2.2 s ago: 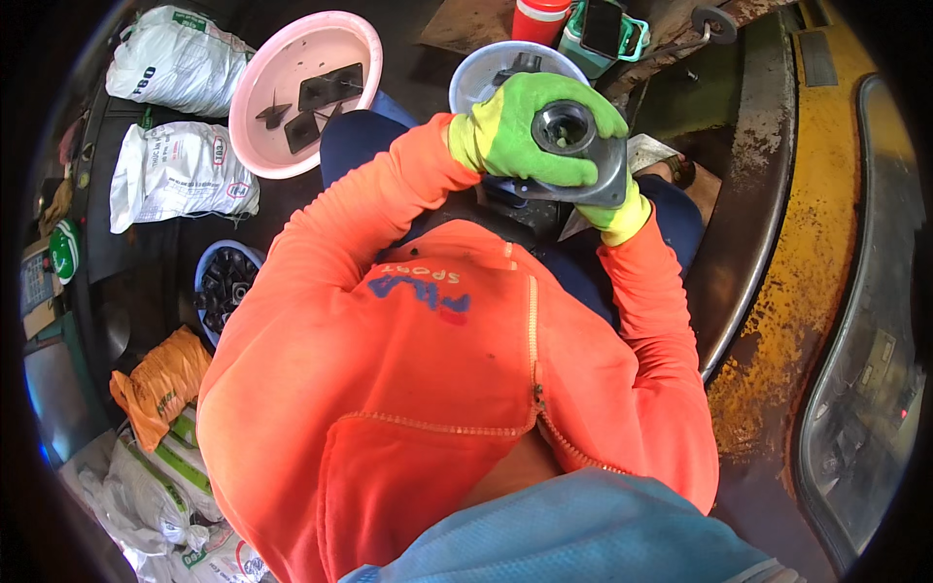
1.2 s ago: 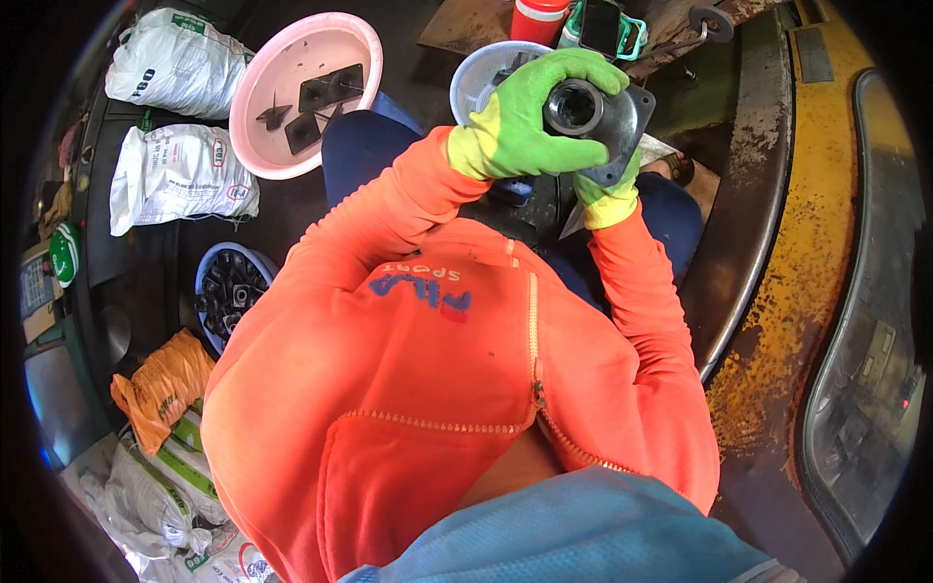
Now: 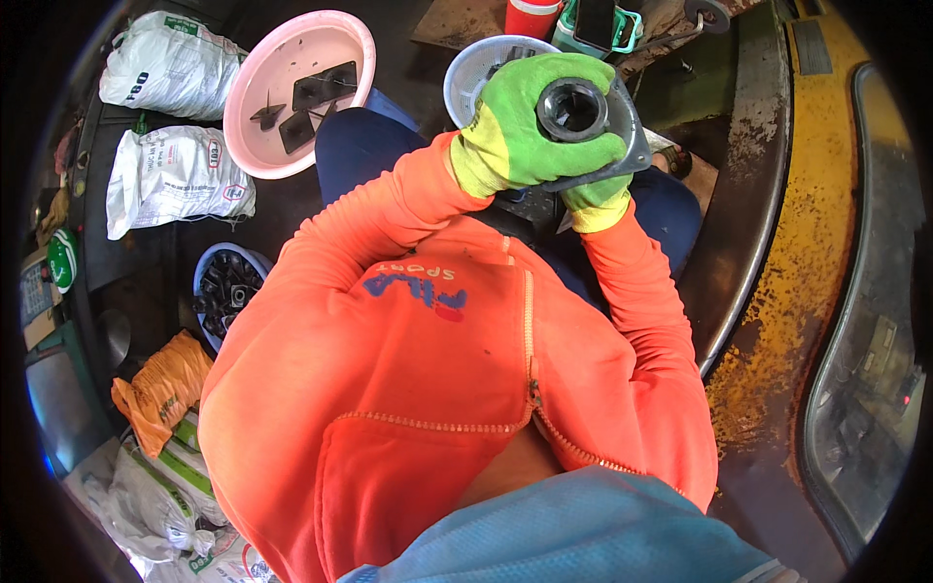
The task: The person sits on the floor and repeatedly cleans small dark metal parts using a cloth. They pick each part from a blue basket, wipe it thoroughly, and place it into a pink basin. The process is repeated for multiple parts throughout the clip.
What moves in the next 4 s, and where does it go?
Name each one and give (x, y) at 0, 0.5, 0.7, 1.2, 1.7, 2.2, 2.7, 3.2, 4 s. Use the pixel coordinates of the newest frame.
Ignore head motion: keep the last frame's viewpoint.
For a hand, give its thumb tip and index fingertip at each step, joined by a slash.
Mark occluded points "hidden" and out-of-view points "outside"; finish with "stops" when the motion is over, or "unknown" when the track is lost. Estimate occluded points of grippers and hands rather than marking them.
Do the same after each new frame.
black flanged plastic part: (586, 125) (577, 139) (569, 155) (553, 177) (585, 132) (561, 177) (599, 107) (571, 157) (530, 65)
left hand: (601, 150)/(606, 90) (579, 172)/(605, 120) (561, 187)/(599, 145) (549, 195)/(614, 160) (596, 148)/(603, 100) (543, 215)/(591, 180) (589, 126)/(612, 53) (576, 183)/(608, 145) (533, 39)/(537, 27)
right hand: (540, 125)/(554, 81) (515, 172)/(540, 94) (513, 187)/(524, 125) (520, 174)/(531, 116) (543, 126)/(553, 84) (523, 221)/(520, 153) (545, 121)/(568, 63) (526, 183)/(527, 135) (627, 84)/(597, 67)

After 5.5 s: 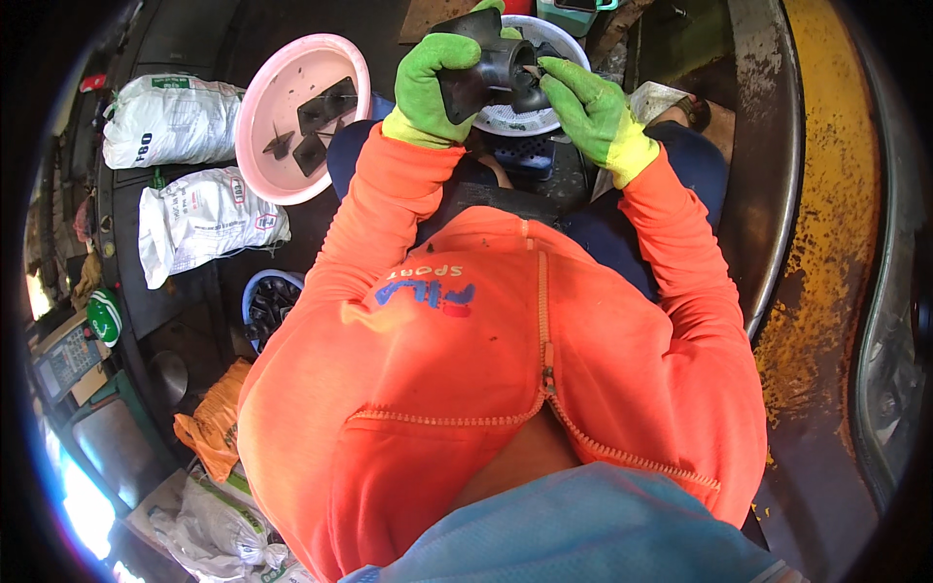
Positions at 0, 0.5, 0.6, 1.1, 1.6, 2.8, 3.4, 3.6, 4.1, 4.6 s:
black flanged plastic part: (475, 67) (493, 35) (495, 40) (479, 42) (516, 110) (490, 50) (420, 27) (344, 51) (281, 263) (276, 334)
green-handled trimming knife: (542, 73) (564, 92) (568, 97) (591, 120) (580, 129) hidden (563, 56) (563, 69) (565, 94) (603, 86)
left hand: (460, 44)/(503, 13) (511, 58)/outside (522, 71)/outside (506, 77)/outside (483, 66)/(544, 69) (516, 98)/outside (385, 18)/outside (295, 58)/(312, 28) (370, 260)/(364, 258) (296, 317)/(294, 318)
right hand: (544, 90)/(536, 67) (547, 81)/(524, 72) (543, 85)/(514, 89) (577, 49)/(549, 57) (542, 97)/(532, 76) (537, 87)/(511, 76) (564, 35)/(546, 41) (540, 74)/(542, 55) (541, 57)/(531, 60) (589, 52)/(578, 56)

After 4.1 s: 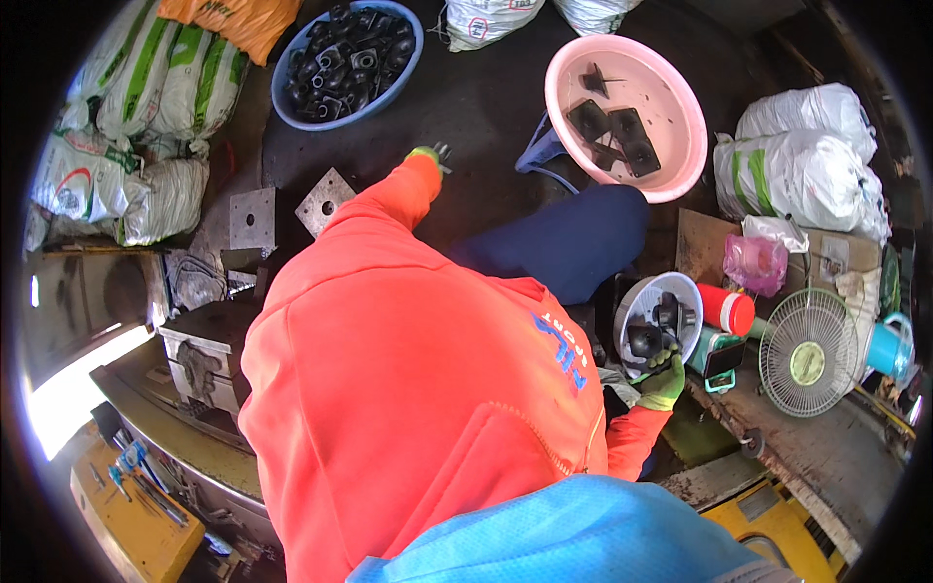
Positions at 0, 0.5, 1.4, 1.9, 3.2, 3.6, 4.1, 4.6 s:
black flanged plastic part: (500, 104) (360, 59) hidden hidden hidden hidden hidden hidden
black flanged plastic part: (644, 340) (644, 340) (644, 340) (674, 363) (698, 415) (687, 416) (701, 421) (691, 422)
green-handled trimming knife: (652, 372) (655, 391) (680, 409) (664, 403) hidden hidden hidden hidden
left hand: (446, 159)/(445, 149) (385, 85)/(381, 80) (684, 287)/(697, 280) (669, 351)/(681, 348) (696, 430)/(721, 414) (679, 431)/(698, 427) (685, 426)/(724, 410) (682, 436)/(709, 430)
right hand: (679, 356)/(675, 346) (679, 381)/(675, 372) (696, 410)/(704, 400) (700, 400)/(686, 393) (698, 387)/(715, 393) (668, 397)/(696, 387) (695, 396)/(718, 396) (679, 394)/(712, 394)

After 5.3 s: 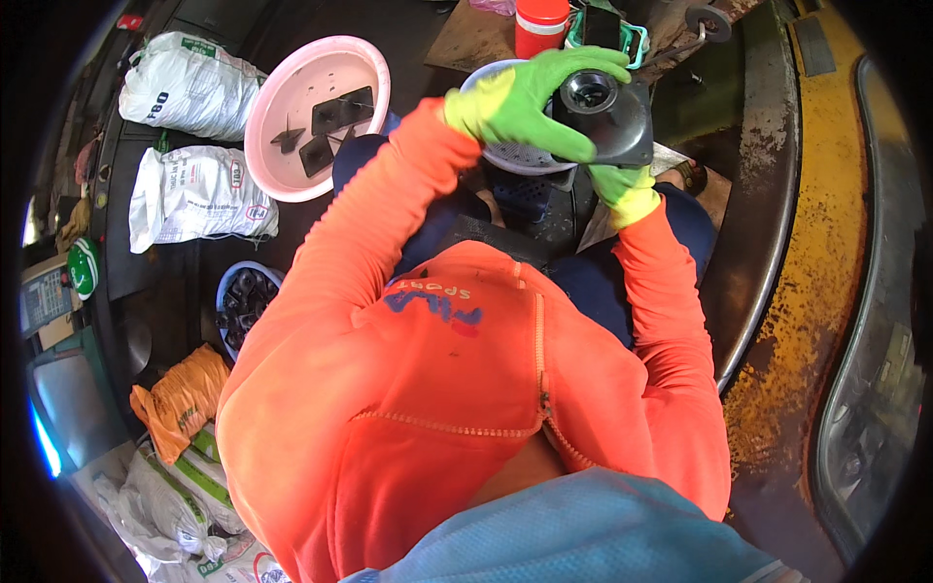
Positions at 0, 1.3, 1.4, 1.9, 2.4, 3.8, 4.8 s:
black flanged plastic part: (602, 115) (604, 132) (596, 133) (583, 166) (562, 207) (514, 105) (551, 98)
green-handled trimming knife: hidden hidden hidden hidden hidden (561, 116) (585, 193)
left hand: (596, 146)/(629, 84) (589, 172)/(621, 108) (623, 162)/(612, 93) (596, 193)/(620, 148) (551, 232)/(610, 206) (501, 80)/(538, 56) (542, 134)/(539, 42)
right hand: (568, 122)/(577, 87) (547, 159)/(559, 107) (554, 131)/(565, 97) (535, 205)/(540, 132) (534, 223)/(534, 162) (564, 127)/(559, 105) (578, 130)/(542, 144)

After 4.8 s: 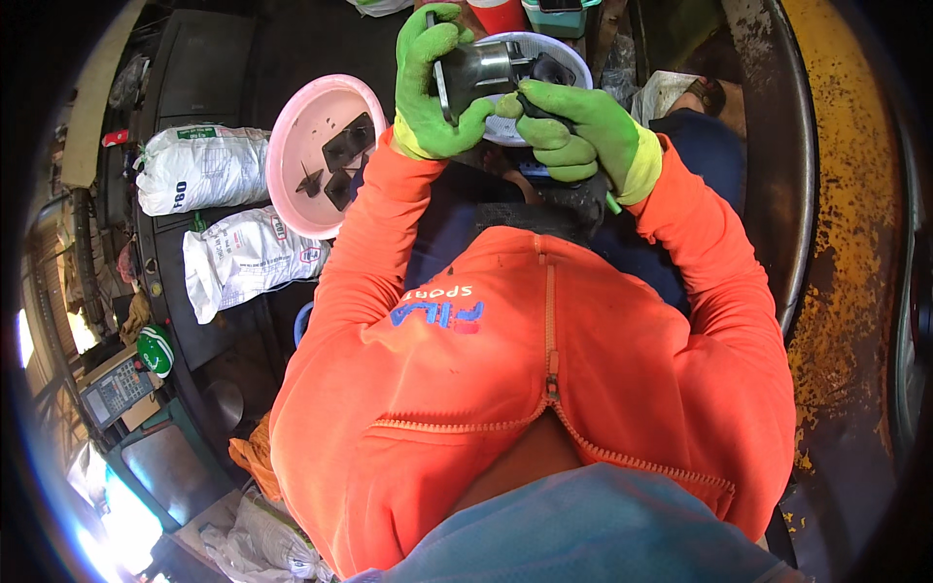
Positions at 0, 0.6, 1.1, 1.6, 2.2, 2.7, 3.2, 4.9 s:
black flanged plastic part: (471, 70) (507, 126) (474, 97) (458, 81) (453, 75) (466, 82) (387, 75) hidden
green-handled trimming knife: (566, 146) (528, 124) (524, 78) (521, 84) (518, 90) (554, 158) (529, 43) hidden
left hand: (501, 103)/(448, 22) (458, 74)/(522, 73) (423, 75)/(490, 46) (430, 90)/(469, 15) (462, 107)/outside (491, 119)/(428, 6) (334, 73)/(374, 15) (521, 118)/(539, 103)
right hand: (532, 85)/(503, 113) (550, 106)/(511, 98) (535, 90)/(514, 67) (532, 108)/(516, 89) (522, 110)/(503, 96) (529, 107)/(506, 134) (526, 44)/(522, 47) (820, 292)/(856, 257)

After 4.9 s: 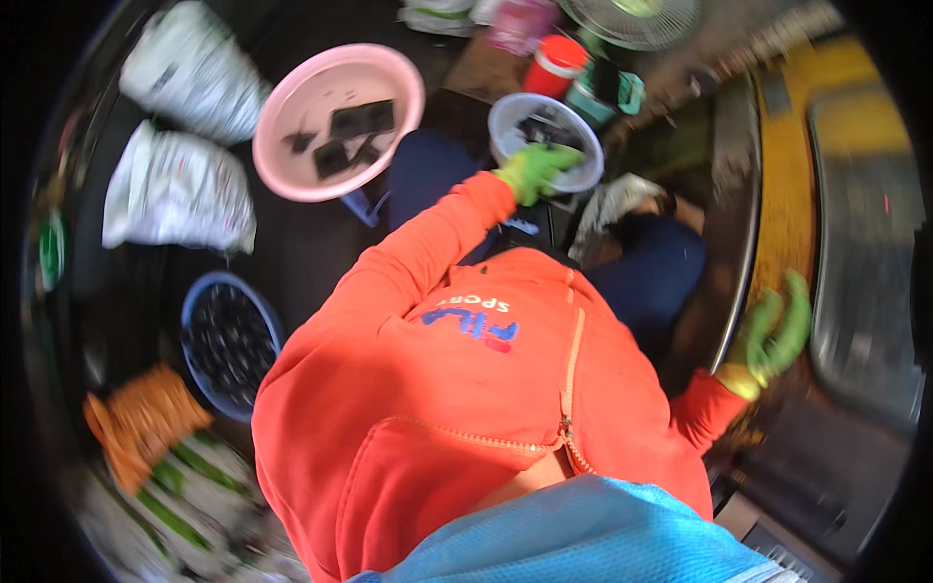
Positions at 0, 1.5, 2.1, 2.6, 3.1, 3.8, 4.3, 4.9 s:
green-handled trimming knife: hidden hidden (543, 133) (617, 135) (632, 66) (518, 79) (463, 93) (495, 148)
yellow sliding machine door with window: (831, 277) (831, 277) (831, 277) (831, 277) (831, 277) (838, 108) (846, 125) (876, 225)
black flanged plastic part with sprue: hidden hidden hidden hidden (719, 85) (292, 174) (308, 144) (308, 144)
left hand: (566, 167)/(579, 162) (475, 131)/(468, 143) (563, 109)/(557, 109) (636, 115)/(630, 131) (670, 117)/(678, 104) (303, 174)/(295, 176) (484, 90)/(499, 97) (516, 145)/(519, 154)
right hand: (776, 295)/(794, 276) (872, 193)/(868, 186) (883, 363)/(880, 372) (899, 373)/(904, 376) (746, 141)/(732, 110) (821, 147)/(831, 156) (822, 181)/(829, 188) (853, 284)/(871, 316)

